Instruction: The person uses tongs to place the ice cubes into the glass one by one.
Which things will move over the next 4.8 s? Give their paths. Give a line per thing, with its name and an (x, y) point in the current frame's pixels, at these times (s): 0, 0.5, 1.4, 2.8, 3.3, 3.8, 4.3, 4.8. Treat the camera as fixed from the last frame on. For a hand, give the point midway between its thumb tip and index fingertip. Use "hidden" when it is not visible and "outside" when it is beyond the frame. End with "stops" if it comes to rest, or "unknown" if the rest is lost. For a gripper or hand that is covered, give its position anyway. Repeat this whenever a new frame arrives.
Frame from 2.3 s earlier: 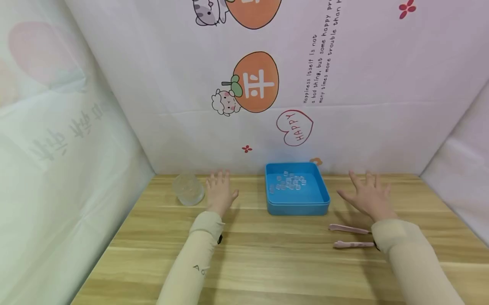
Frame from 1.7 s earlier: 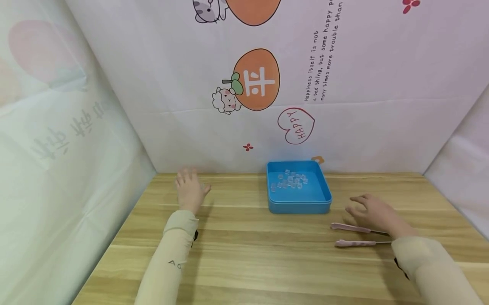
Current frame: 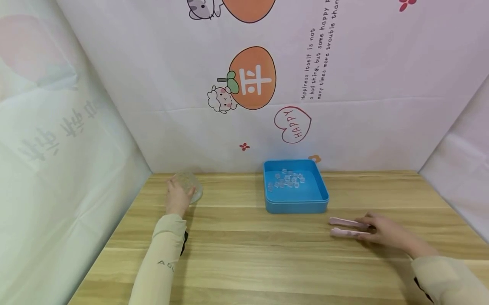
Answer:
clear glass cup: (189, 187) (190, 186) (200, 186) (226, 186) (236, 187) (246, 188) (251, 187) (252, 187)
pink tongs: (358, 229) (361, 227) (372, 198) (319, 184) (318, 188) (315, 187) stops
left hand: (188, 183) (192, 181) (202, 182) (231, 182) (241, 183) (250, 183) (255, 184) (256, 184)
right hand: (360, 230) (367, 228) (381, 202) (328, 186) (326, 190) (323, 189) stops

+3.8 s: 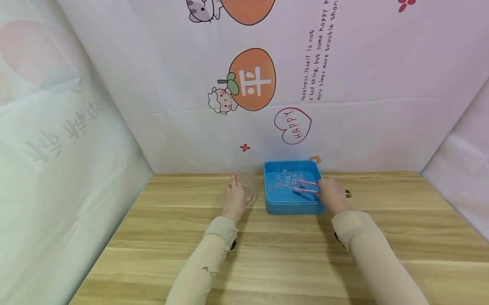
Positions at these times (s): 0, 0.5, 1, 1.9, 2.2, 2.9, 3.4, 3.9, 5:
pink tongs: (315, 188) (314, 187) (313, 188) (318, 185) (317, 179) (288, 177) (279, 182) (279, 182) (301, 175)
clear ice cube: hidden hidden (294, 184) (298, 180) (297, 173) (266, 173) (257, 180) (257, 180) hidden
right hand: (323, 190) (322, 189) (320, 190) (325, 186) (324, 180) (296, 180) (286, 185) (285, 185) (307, 177)

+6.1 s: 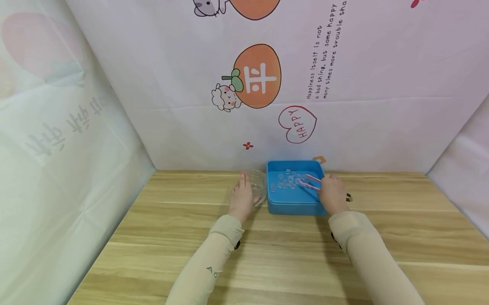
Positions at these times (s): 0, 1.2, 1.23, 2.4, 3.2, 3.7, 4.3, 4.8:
pink tongs: (318, 185) (318, 187) (318, 187) (318, 176) (285, 181) (281, 185) (281, 184) (294, 177)
clear ice cube: hidden (300, 181) (300, 181) (298, 168) (262, 174) (258, 179) hidden hidden
right hand: (328, 188) (327, 190) (327, 191) (326, 180) (292, 184) (287, 188) (288, 187) (300, 179)

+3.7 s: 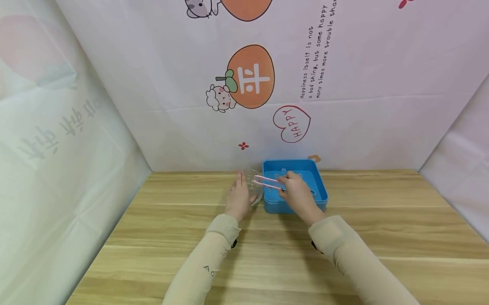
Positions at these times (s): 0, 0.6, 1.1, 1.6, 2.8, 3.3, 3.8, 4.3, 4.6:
pink tongs: (276, 184) (276, 183) (289, 176) (303, 184) (306, 188) (311, 186) (300, 175) (280, 177) (278, 182)
clear ice cube: hidden hidden hidden hidden (287, 184) (291, 180) (278, 167) (258, 171) (256, 178)
right hand: (282, 187) (283, 186) (295, 178) (309, 187) (314, 190) (317, 189) (308, 179) (289, 180) (285, 185)

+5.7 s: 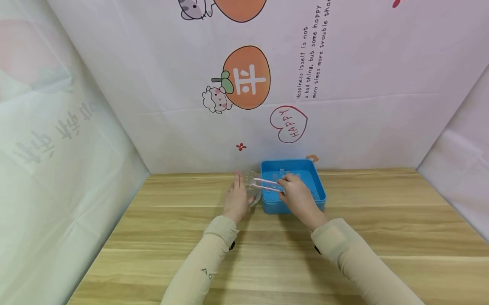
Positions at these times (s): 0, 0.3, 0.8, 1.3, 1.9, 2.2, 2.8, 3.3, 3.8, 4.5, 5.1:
pink tongs: (274, 186) (274, 185) (280, 177) (295, 176) (305, 182) (305, 183) (303, 185) stops
right hand: (282, 189) (282, 189) (288, 181) (303, 179) (313, 186) (314, 187) (311, 189) stops

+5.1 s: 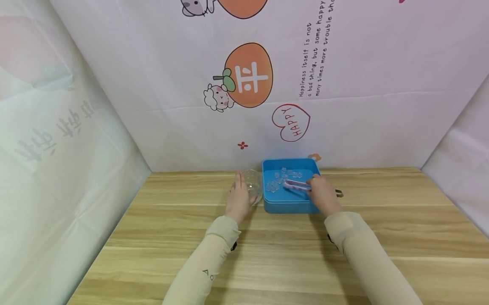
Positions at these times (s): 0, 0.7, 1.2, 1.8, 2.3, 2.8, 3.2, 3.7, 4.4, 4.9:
pink tongs: (306, 186) (306, 180) (292, 174) (277, 181) (277, 182) (277, 183) (279, 180) (288, 179) (292, 190) (291, 189)
clear ice cube: (286, 183) (285, 174) (270, 169) (255, 178) (255, 179) (255, 179) hidden hidden hidden hidden
right hand: (312, 188) (314, 182) (301, 177) (284, 184) (284, 186) (284, 186) (286, 184) (294, 182) (298, 191) (295, 191)

